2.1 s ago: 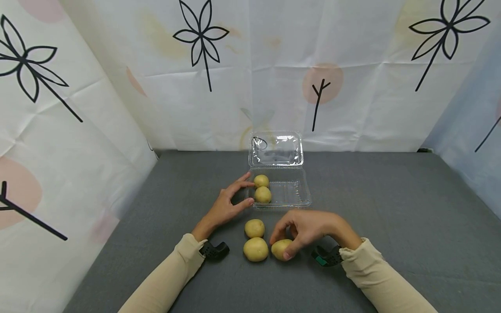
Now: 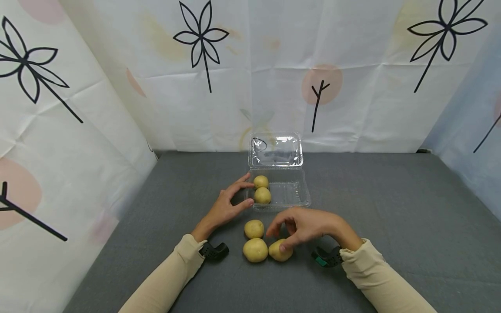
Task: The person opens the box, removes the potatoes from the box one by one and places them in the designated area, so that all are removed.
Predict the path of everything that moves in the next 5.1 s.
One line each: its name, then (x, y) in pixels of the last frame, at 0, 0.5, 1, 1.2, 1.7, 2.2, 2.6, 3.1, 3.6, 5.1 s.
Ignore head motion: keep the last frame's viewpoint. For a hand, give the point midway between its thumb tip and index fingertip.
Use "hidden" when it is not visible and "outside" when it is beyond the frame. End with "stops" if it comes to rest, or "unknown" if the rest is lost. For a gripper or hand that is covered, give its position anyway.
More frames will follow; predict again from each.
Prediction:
right hand: (272, 245) (269, 223) (272, 203) (273, 201) (274, 199) (270, 195) (267, 194) (262, 194) stops

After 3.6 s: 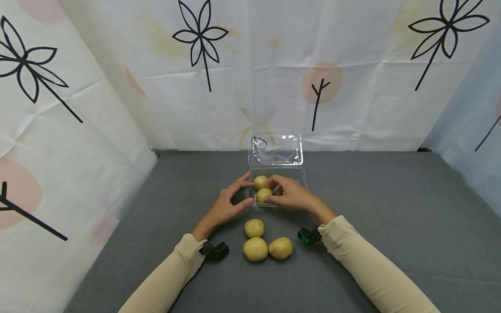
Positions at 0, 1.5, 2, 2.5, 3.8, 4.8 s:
round yellow potato: (265, 196) (266, 198) (266, 197) (267, 194) (279, 198) (276, 215)
right hand: (264, 195) (261, 197) (262, 196) (264, 192) (277, 197) (273, 213)

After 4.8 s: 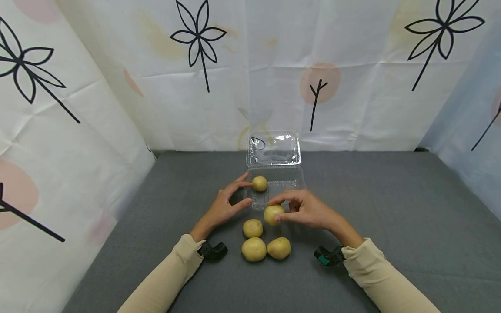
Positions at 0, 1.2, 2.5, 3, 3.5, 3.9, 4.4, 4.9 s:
round yellow potato: (274, 215) (274, 228) stops
right hand: (271, 213) (269, 227) (267, 228) (267, 227) (267, 221) (270, 210) (276, 197) (274, 186)

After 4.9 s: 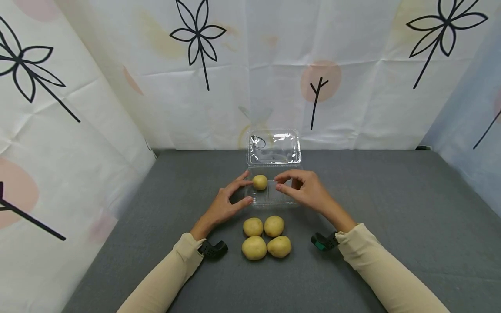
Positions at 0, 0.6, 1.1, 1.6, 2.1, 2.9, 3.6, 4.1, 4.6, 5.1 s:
small round yellow potato: (260, 183) (260, 183) (260, 183) (260, 182) (260, 184) (260, 186) (261, 185) (262, 181) (270, 181) (276, 188)
right hand: (274, 185) (270, 180) (266, 178) (260, 179) (257, 181) (255, 184) (255, 183) (257, 180) (264, 182) (273, 188)

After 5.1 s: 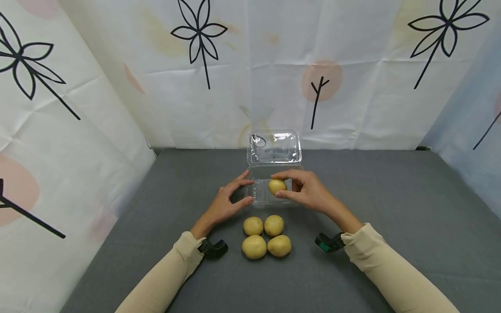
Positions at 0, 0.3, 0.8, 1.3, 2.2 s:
small round yellow potato: (277, 187) (284, 192) (292, 207) (293, 219) (294, 231)
right hand: (274, 188) (281, 192) (290, 207) (290, 219) (289, 231)

